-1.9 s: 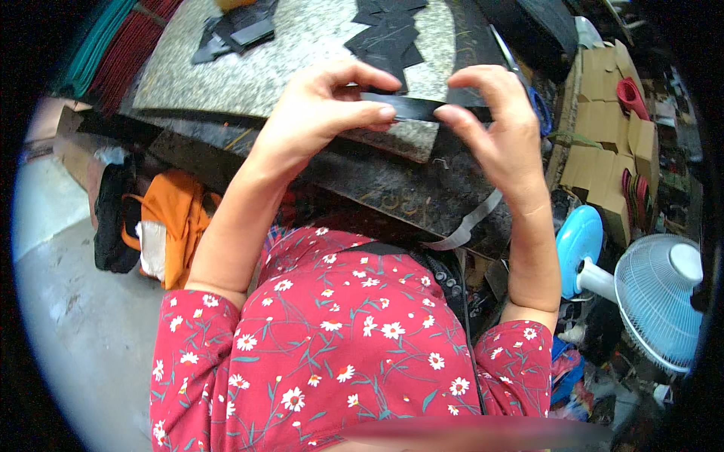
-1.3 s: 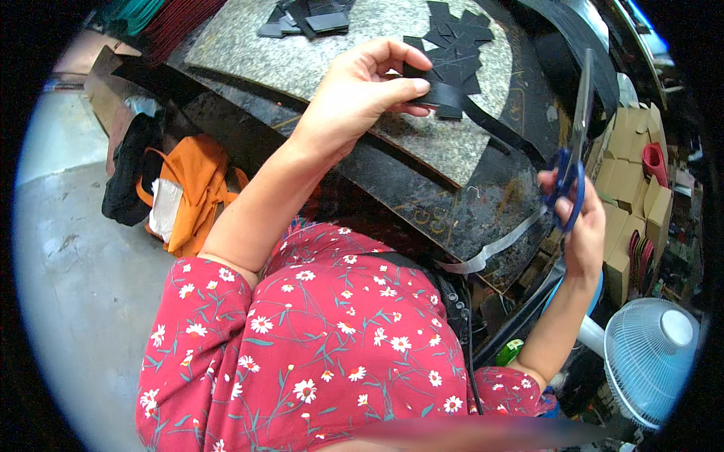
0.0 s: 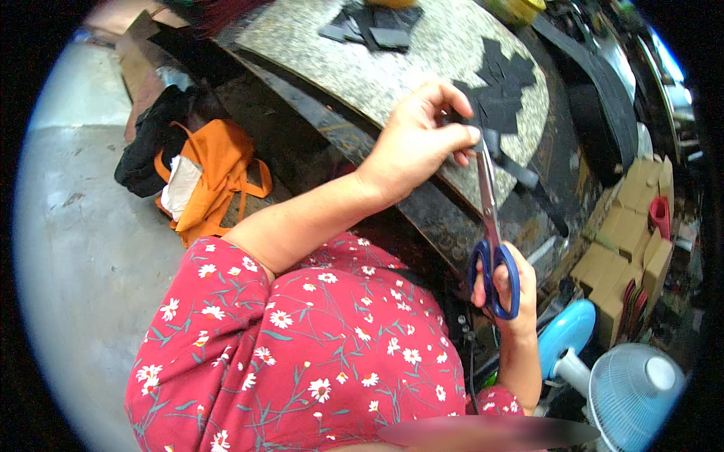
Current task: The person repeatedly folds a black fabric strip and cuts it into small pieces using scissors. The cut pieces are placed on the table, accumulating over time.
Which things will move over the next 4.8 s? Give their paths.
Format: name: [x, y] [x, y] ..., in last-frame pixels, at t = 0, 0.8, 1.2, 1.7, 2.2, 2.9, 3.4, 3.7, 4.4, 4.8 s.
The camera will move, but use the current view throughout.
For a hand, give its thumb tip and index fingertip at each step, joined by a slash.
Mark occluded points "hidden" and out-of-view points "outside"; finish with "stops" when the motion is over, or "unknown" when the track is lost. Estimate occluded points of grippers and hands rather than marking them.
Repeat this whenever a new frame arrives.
blue-handled scissors: [492, 226] [575, 184] stops
long black fabric strip: [537, 190] [537, 185] [510, 163] [494, 165] [507, 167] [492, 166] [494, 165] [495, 167] [496, 167] [509, 167]
small black fabric piece: hidden hidden [484, 131] [458, 118] [475, 137] [475, 147] [475, 146] [475, 147] [479, 145] [466, 138]
left hand: [476, 131]/[468, 108] [508, 127]/[511, 117] [491, 115]/[491, 105] [452, 107]/[461, 90] [476, 122]/[492, 116] [468, 132]/[487, 129] [469, 131]/[489, 130] [470, 132]/[490, 130] [475, 154]/[490, 132] [467, 152]/[485, 141]
right hand: [493, 270]/[482, 263] [552, 177]/[560, 165] [492, 161]/[500, 149] [476, 168]/[489, 155] [513, 172]/[512, 154] [501, 163]/[497, 151] [503, 161]/[500, 150] [504, 161]/[500, 152] [504, 160]/[501, 149] [533, 170]/[542, 157]

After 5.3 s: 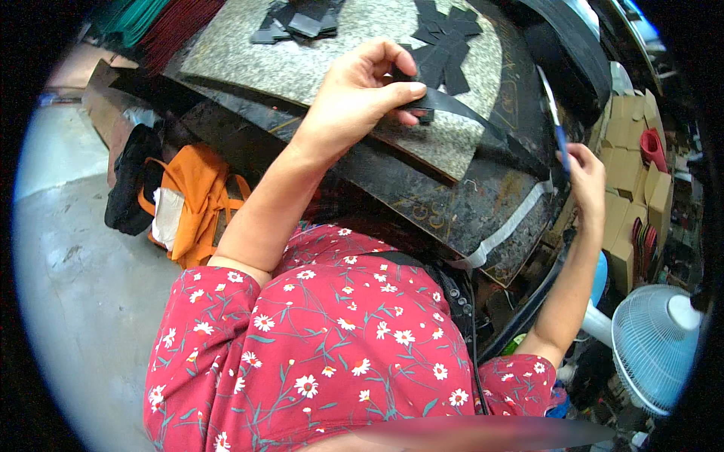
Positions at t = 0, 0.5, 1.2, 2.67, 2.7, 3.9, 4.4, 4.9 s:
blue-handled scissors: [558, 127] [486, 210] [493, 197] [544, 114] stops
long black fabric strip: [515, 149] [504, 143] [507, 145] [475, 115] [474, 115] [459, 125] [455, 129] [458, 134]
small black fabric piece: [407, 81] [409, 73] [331, 12] hidden hidden hidden hidden hidden
left hand: [425, 91]/[415, 71] [436, 88]/[415, 64] [348, 17]/outside [430, 109]/[440, 92] [434, 119]/[445, 102] [435, 107]/[453, 98] [448, 114]/[455, 104] [453, 134]/[460, 104]
right hand: [558, 154]/[564, 151] [519, 271]/[474, 241] [510, 243]/[492, 230] [478, 115]/[475, 102] [477, 117]/[474, 103] [466, 122]/[466, 120] [458, 124]/[462, 122] [455, 124]/[477, 124]

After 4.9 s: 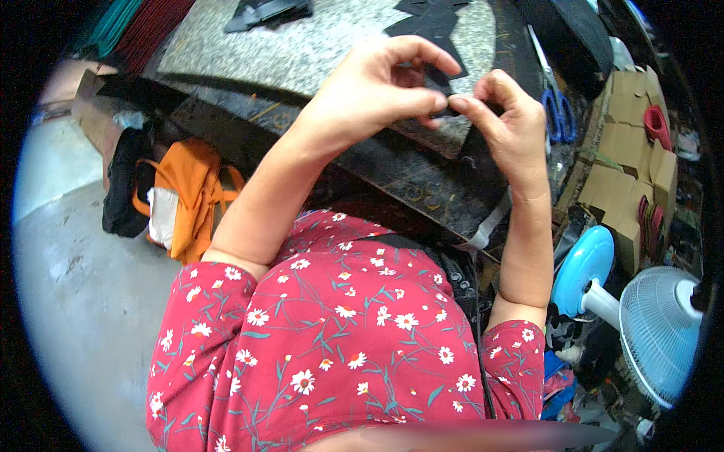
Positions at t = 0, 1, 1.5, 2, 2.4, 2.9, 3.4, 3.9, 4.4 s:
blue-handled scissors: [551, 85] [517, 189] [481, 189] [533, 160] [557, 105] [553, 95] stops
long black fabric strip: [452, 108] [486, 99] [505, 122] [498, 119] [498, 119] [474, 111] [485, 90] [492, 95] [465, 106]
small black fabric piece: [436, 84] [409, 60] [427, 81] [282, 2] hidden hidden hidden hidden hidden
small black fabric piece: hidden hidden hidden [414, 71] [414, 71] [423, 85] [442, 76] [441, 88] [452, 98]
left hand: [446, 109]/[453, 77] [436, 71]/[424, 47] [453, 92]/[433, 66] [278, 7]/outside [357, 35]/[394, 16] [424, 66]/[429, 55] [428, 75]/[434, 38] [431, 86]/[457, 73] [436, 85]/[462, 76]
right hand: [450, 98]/[474, 97] [521, 247]/[513, 214] [503, 245]/[480, 223] [539, 210]/[527, 197] [564, 120]/[576, 123] [469, 115]/[477, 94] [487, 107]/[495, 100] [498, 95]/[498, 90] [472, 96]/[472, 97]

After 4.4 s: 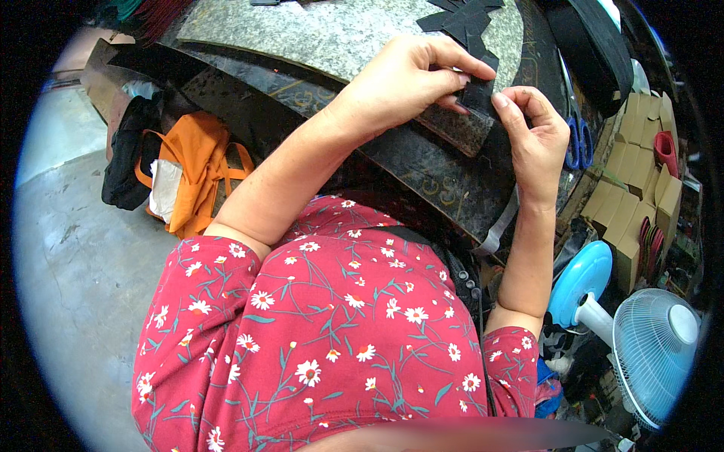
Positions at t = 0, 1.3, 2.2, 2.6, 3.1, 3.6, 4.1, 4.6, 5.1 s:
blue-handled scissors: [572, 115] [572, 115] [529, 199] [508, 198] [518, 196] [571, 117] [570, 110] stops
long black fabric strip: [489, 105] [533, 131] [512, 109] [534, 126] [538, 126] [538, 126] [510, 147] [505, 129] [494, 140]
small black fabric piece: [477, 95] [481, 102] [459, 63] [473, 89] outside hidden hidden hidden hidden
small black fabric piece: hidden hidden hidden hidden [427, 61] [438, 71] [446, 42] [470, 99] [473, 105]
left hand: [464, 80]/[489, 75] [484, 123]/[497, 95] [475, 80]/[477, 52] [493, 105]/[489, 77] outside [428, 85]/[456, 64] [435, 40]/[440, 25] [458, 81]/[482, 83] [459, 85]/[485, 84]
right hand: [497, 96]/[497, 97] [511, 115]/[530, 102] [529, 270]/[515, 221] [498, 265]/[498, 223] [545, 257]/[515, 224] [575, 136]/[589, 135] [494, 139]/[498, 124] [501, 128]/[503, 117] [490, 114]/[489, 114]

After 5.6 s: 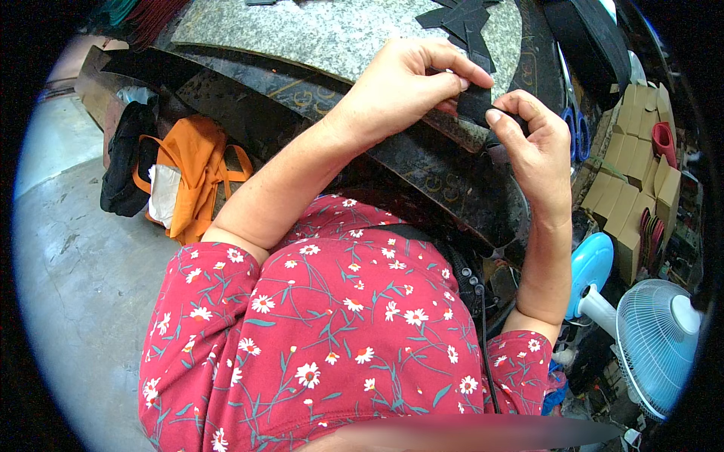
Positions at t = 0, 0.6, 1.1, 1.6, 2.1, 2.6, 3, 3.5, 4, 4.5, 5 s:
blue-handled scissors: [570, 107] [570, 107] [569, 103] [570, 179] [528, 199] [537, 187] [569, 136] [570, 145] stops
long black fabric strip: [493, 136] [513, 129] [502, 144] [497, 141] [494, 152] [499, 150] [499, 150] [501, 149] [505, 136] [507, 146] [517, 126]
small black fabric piece: [474, 103] [477, 101] [468, 77] [479, 69] [494, 81] outside hidden hidden hidden hidden hidden
small black fabric piece: [446, 81] [446, 81] [446, 81] [446, 81] [446, 81] [446, 81] [446, 81] [437, 123] [459, 68] [454, 86] [466, 85]
left hand: [461, 83]/[487, 86] [480, 103]/[488, 88] [477, 91]/[482, 64] [490, 79]/[493, 47] [515, 103]/[513, 63] [404, 7]/outside outside [414, 117]/[438, 98] [457, 57]/[465, 52] [473, 69]/[472, 67] [465, 62]/[477, 55]
right hand: [490, 113]/[493, 113] [487, 116]/[504, 120] [571, 138]/[583, 130] [561, 253]/[549, 208] [533, 272]/[512, 226] [544, 229]/[531, 210] [570, 156]/[584, 155] [507, 89]/[517, 97] [505, 96]/[517, 97] [482, 101]/[499, 81] [509, 82]/[500, 84]

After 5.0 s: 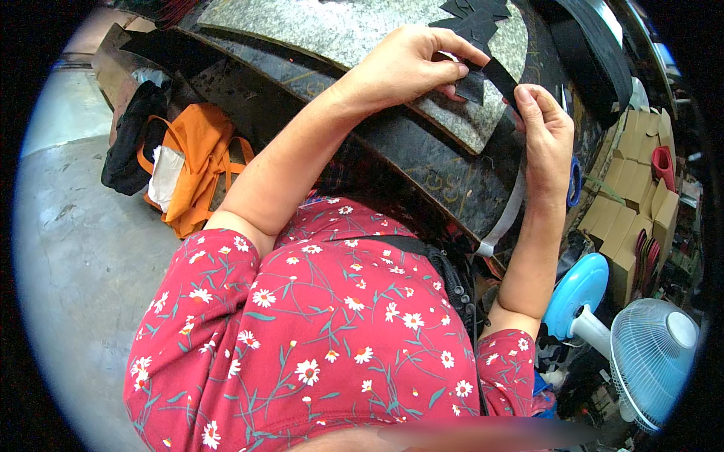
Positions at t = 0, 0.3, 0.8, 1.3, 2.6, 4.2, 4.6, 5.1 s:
blue-handled scissors: [572, 164] [572, 164] [572, 164] [572, 164] [499, 208] [563, 150] stops
long black fabric strip: [518, 130] [520, 191] [516, 195] [515, 193] [512, 121] [498, 184] [508, 169] [477, 157]
small black fabric piece: [471, 85] [471, 89] [467, 88] [471, 82] [481, 70] hidden hidden hidden
small black fabric piece: hidden hidden hidden hidden hidden [490, 73] [492, 78] [464, 65]
left hand: [471, 68]/[484, 63] [462, 67]/[483, 69] [455, 66]/[481, 70] [471, 92]/[483, 73] [489, 94]/[492, 59] [478, 61]/[499, 60] [479, 70]/[493, 72] [465, 69]/[478, 60]
right hand: [512, 90]/[503, 92] [495, 97]/[489, 97] [485, 96]/[478, 94] [474, 103]/[482, 99] [497, 255]/[492, 234] [495, 132]/[498, 113] [534, 109]/[531, 100] [502, 83]/[495, 82]

